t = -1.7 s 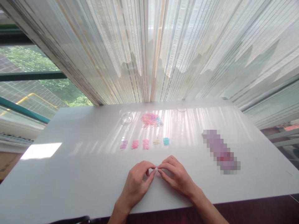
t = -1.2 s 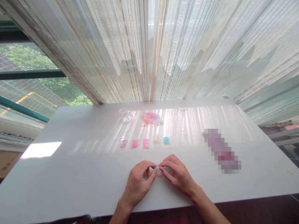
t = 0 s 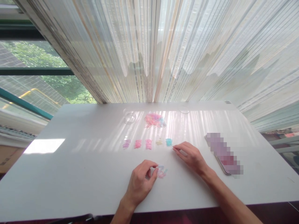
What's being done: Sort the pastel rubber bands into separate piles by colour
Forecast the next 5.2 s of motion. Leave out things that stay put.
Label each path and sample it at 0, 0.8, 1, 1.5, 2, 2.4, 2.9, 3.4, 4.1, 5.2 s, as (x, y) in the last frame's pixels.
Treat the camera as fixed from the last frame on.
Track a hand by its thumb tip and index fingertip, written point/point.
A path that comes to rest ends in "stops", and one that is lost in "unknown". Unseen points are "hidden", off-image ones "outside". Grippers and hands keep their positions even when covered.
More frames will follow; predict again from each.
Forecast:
lilac-pink rubber band: hidden hidden hidden hidden hidden hidden (159, 171) (145, 155) (130, 149) (147, 149)
left hand: (155, 169)/(157, 168) (155, 169)/(158, 168) (155, 169)/(158, 169) (156, 169)/(158, 169) (152, 171)/(155, 170) (152, 171)/(153, 175) (155, 173)/(157, 173) (142, 157)/(143, 157) (128, 151)/(128, 152) (140, 151)/(143, 151)
right hand: (176, 149)/(173, 150) (175, 148)/(173, 148) (174, 147)/(173, 147) (174, 147)/(172, 147) (173, 158)/(170, 158) (168, 171)/(165, 171) (164, 172)/(162, 172) (168, 166)/(164, 163) stops

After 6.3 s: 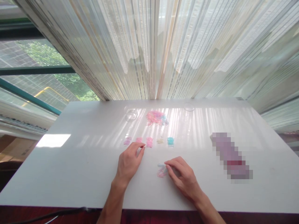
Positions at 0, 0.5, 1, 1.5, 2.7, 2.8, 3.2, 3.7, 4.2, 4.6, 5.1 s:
blue rubber band: (162, 165) (162, 165) (162, 166) (162, 166) (172, 145) (172, 146) (171, 146) (171, 146) hidden hidden hidden
left hand: (143, 149)/(145, 147) (156, 166)/(159, 164) stops
right hand: (169, 166)/(165, 165) (169, 166)/(165, 166) (167, 166)/(165, 167) (168, 166)/(166, 168) (176, 145)/(176, 146) (176, 146)/(176, 147) (176, 147)/(175, 147) (176, 147)/(175, 148) (163, 166)/(162, 166) stops

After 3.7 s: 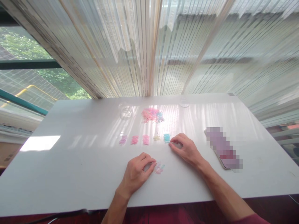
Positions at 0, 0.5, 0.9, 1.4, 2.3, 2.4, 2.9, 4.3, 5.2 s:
blue rubber band: hidden (157, 161) (157, 161) (156, 162) (156, 161) (156, 161) (156, 161) (157, 162) (168, 146)
right hand: (172, 143)/(172, 144) (160, 162)/(159, 162) (160, 162)/(159, 163) (159, 162)/(158, 163) (160, 160)/(160, 162) (160, 160)/(160, 162) (160, 162)/(158, 162) (162, 162)/(161, 163) (171, 146)/(170, 148)

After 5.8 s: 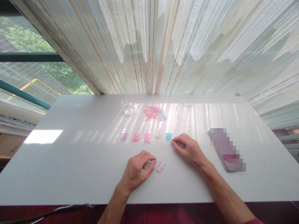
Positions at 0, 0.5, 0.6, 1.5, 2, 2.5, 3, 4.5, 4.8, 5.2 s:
pale yellow rubber band: hidden hidden hidden hidden hidden hidden (159, 163) (170, 143) (173, 117) (162, 128)
left hand: (153, 161)/(155, 161) (154, 161)/(155, 161) (154, 161)/(155, 161) (153, 161)/(155, 164) (152, 163)/(156, 162) (153, 165)/(155, 167) (153, 166)/(156, 166) (166, 146)/(167, 143) (171, 120)/(169, 117) (155, 135)/(157, 126)
right hand: (175, 143)/(173, 143) (175, 143)/(173, 143) (174, 143)/(173, 143) (173, 142)/(173, 144) (174, 144)/(174, 147) (166, 166)/(162, 164) (163, 163)/(161, 164) (173, 145)/(172, 146) (175, 120)/(175, 121) (164, 130)/(164, 131)

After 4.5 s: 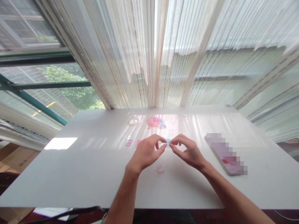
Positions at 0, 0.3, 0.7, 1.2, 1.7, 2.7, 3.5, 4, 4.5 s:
pale yellow rubber band: (168, 144) (169, 121) (161, 131) (157, 138) (157, 139) (160, 143) hidden hidden hidden
left hand: (165, 146)/(166, 144) (168, 123)/(166, 122) (155, 137)/(157, 130) (153, 141)/(154, 140) (153, 139)/(153, 142) (146, 142)/(146, 145) (152, 159)/(155, 160) (156, 167)/(157, 167) (156, 164)/(158, 164)
right hand: (171, 145)/(170, 146) (170, 123)/(171, 124) (163, 132)/(163, 134) (160, 139)/(158, 139) (161, 141)/(159, 139) (167, 132)/(167, 135) (163, 145)/(162, 149) (165, 166)/(165, 168) (165, 164)/(164, 167)

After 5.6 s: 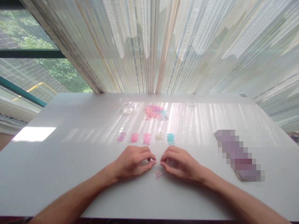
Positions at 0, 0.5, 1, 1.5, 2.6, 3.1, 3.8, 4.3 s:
pink rubber band: (158, 162) (157, 160) (144, 147) (132, 142) (146, 141) (146, 141) (146, 142) hidden
left hand: (153, 161)/(154, 162) (152, 159)/(153, 160) (140, 147)/(142, 148) (128, 142)/(128, 143) (142, 141)/(144, 141) (142, 141)/(143, 141) (142, 142)/(143, 142) (147, 156)/(147, 155)

